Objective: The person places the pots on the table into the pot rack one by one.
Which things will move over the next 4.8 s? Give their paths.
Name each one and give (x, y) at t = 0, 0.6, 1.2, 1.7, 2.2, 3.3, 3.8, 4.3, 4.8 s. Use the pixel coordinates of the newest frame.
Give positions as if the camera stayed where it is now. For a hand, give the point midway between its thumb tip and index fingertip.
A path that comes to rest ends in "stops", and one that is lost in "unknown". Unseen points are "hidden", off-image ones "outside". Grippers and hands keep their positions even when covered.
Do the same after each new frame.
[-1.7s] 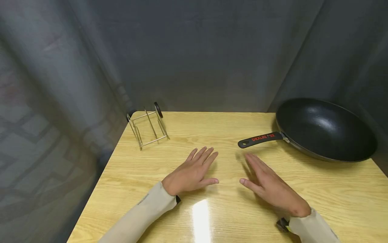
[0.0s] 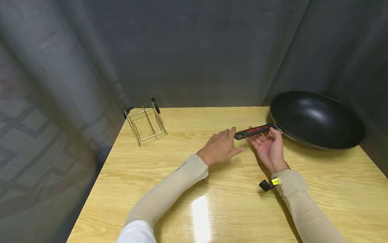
left hand: (243, 138) (249, 135) (254, 134) (254, 134) (256, 134) (256, 134) (255, 138) (255, 144) (255, 151)
right hand: (270, 129) (273, 125) (273, 121) (274, 121) (275, 119) (275, 115) (275, 115) (275, 125) (274, 130)

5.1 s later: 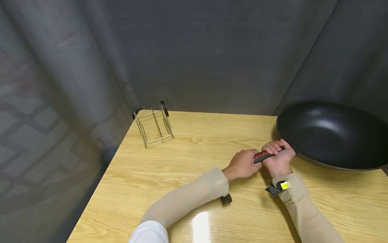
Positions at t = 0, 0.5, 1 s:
left hand: (263, 165) (264, 171) (259, 181)
right hand: (285, 144) (286, 147) (280, 153)

